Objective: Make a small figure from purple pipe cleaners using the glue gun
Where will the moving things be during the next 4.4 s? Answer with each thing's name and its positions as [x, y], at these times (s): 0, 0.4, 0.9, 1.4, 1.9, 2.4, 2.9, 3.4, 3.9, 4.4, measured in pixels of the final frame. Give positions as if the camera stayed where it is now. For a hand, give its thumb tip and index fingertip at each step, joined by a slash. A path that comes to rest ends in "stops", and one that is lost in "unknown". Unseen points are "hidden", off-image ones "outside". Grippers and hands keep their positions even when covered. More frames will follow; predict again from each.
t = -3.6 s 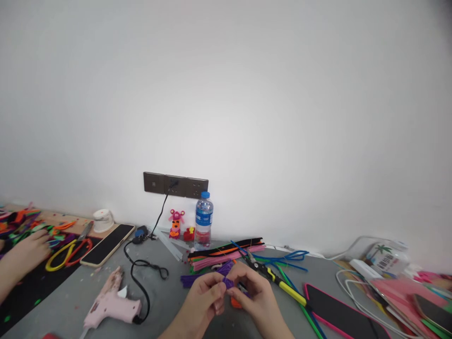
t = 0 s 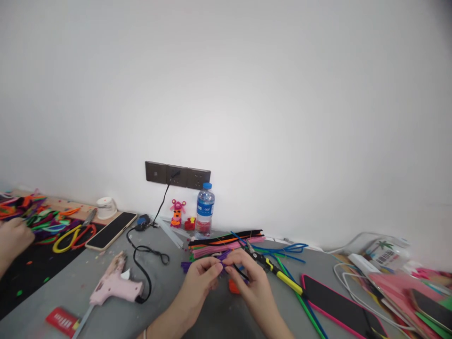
left hand: [223, 264]/[222, 275] [224, 263]/[221, 275] [224, 264]/[222, 272] [224, 262]/[219, 278] [225, 266]/[223, 265] [225, 266]/[221, 275] [225, 267]/[219, 275] [227, 270]/[221, 277] [226, 268]/[224, 270] [221, 272]/[225, 266]

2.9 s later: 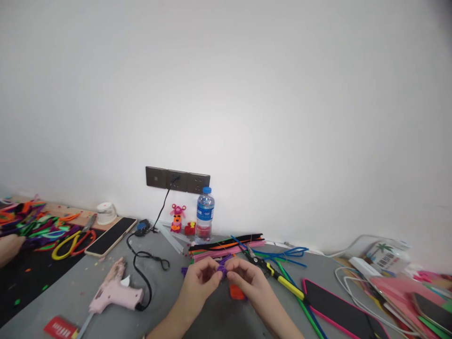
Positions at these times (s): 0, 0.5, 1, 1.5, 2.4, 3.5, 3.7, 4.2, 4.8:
left hand: [226, 272]/[220, 280] [228, 274]/[222, 282] [227, 273]/[225, 275] [221, 277]/[225, 271] [226, 279]/[226, 277] [226, 273]/[229, 267] [228, 278]/[230, 269] [224, 276]/[224, 270] [231, 284]/[226, 284]

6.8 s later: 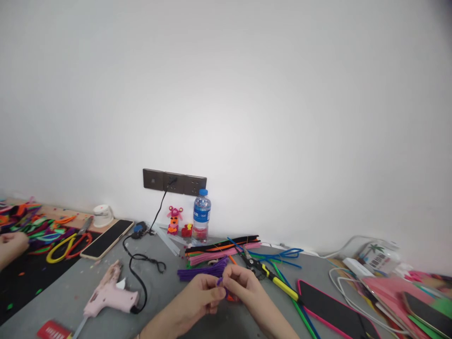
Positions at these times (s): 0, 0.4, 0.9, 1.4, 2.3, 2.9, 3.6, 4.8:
small coiled purple pipe cleaner: [220, 282] [221, 283] [217, 273] [218, 277] [222, 284] [222, 286] [221, 290] [221, 284]
left hand: [228, 290]/[223, 298] [229, 288]/[220, 294] [222, 273]/[219, 283] [224, 278]/[216, 288] [218, 280]/[214, 291] [215, 282]/[216, 290] [218, 287]/[218, 293] [219, 289]/[216, 294]
right hand: [221, 277]/[226, 287] [220, 276]/[226, 284] [222, 277]/[217, 271] [220, 281]/[216, 278] [220, 288]/[219, 282] [222, 291]/[218, 284] [222, 297]/[219, 288] [222, 292]/[224, 283]

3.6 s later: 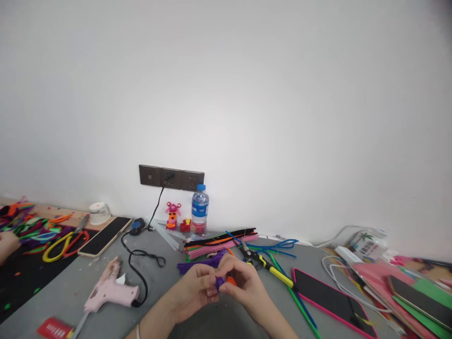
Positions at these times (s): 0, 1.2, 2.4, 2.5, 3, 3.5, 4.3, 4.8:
left hand: [217, 278]/[218, 284] [218, 281]/[216, 286] [223, 283]/[225, 291] [224, 282]/[226, 290] [223, 283]/[222, 286] [224, 278]/[227, 283] [227, 285]/[220, 293] [226, 279]/[228, 283]
right hand: [222, 288]/[219, 280] [221, 283]/[223, 275] [220, 293]/[227, 282] [220, 292]/[228, 281] [220, 286]/[223, 279] [222, 286]/[221, 277] [220, 290]/[223, 285] [220, 279]/[222, 280]

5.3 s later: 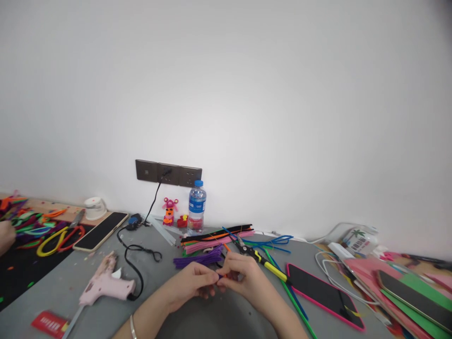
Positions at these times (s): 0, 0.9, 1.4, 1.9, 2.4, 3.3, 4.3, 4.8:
small coiled purple pipe cleaner: [219, 277] hidden hidden hidden hidden hidden [223, 253] [222, 250]
orange pipe cleaner figure body with purple end: hidden hidden hidden hidden hidden [228, 280] [219, 266] [219, 263]
left hand: [222, 275]/[223, 291] [224, 275]/[224, 296] [223, 274]/[224, 295] [222, 275]/[225, 294] [221, 275]/[224, 294] [222, 289]/[227, 286] [227, 274]/[220, 269] [224, 267]/[223, 264]
right hand: [214, 280]/[220, 284] [215, 280]/[218, 286] [216, 280]/[220, 287] [218, 281]/[220, 288] [216, 280]/[219, 289] [235, 250]/[236, 248] [224, 252]/[225, 252] [226, 250]/[224, 250]

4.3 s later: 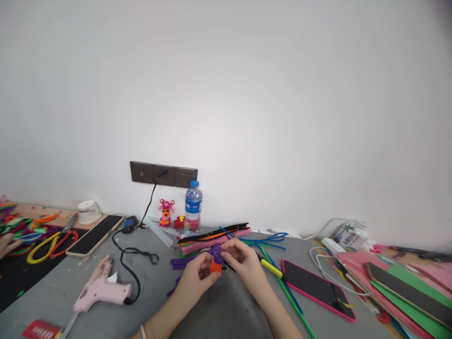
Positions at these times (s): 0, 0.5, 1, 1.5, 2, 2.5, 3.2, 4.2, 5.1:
orange pipe cleaner figure body with purple end: [216, 266] [216, 262] [214, 267] [206, 258] [219, 291] [226, 306] stops
long purple pipe cleaner: hidden hidden hidden hidden hidden [202, 258] [217, 244] [225, 247] [221, 248]
left hand: [224, 272]/[218, 268] [221, 266]/[220, 263] [223, 269]/[221, 263] [214, 262]/[213, 259] [222, 304]/[221, 299] [230, 313]/[232, 306] [202, 255]/[201, 237] [209, 259]/[207, 255] [214, 264]/[214, 255]
right hand: [220, 251]/[222, 251] [223, 249]/[221, 249] [221, 251]/[218, 250] [227, 249]/[225, 243] [227, 259]/[223, 261] [219, 262]/[206, 265] [239, 238]/[238, 238] [222, 246]/[217, 252] [218, 252]/[217, 255]

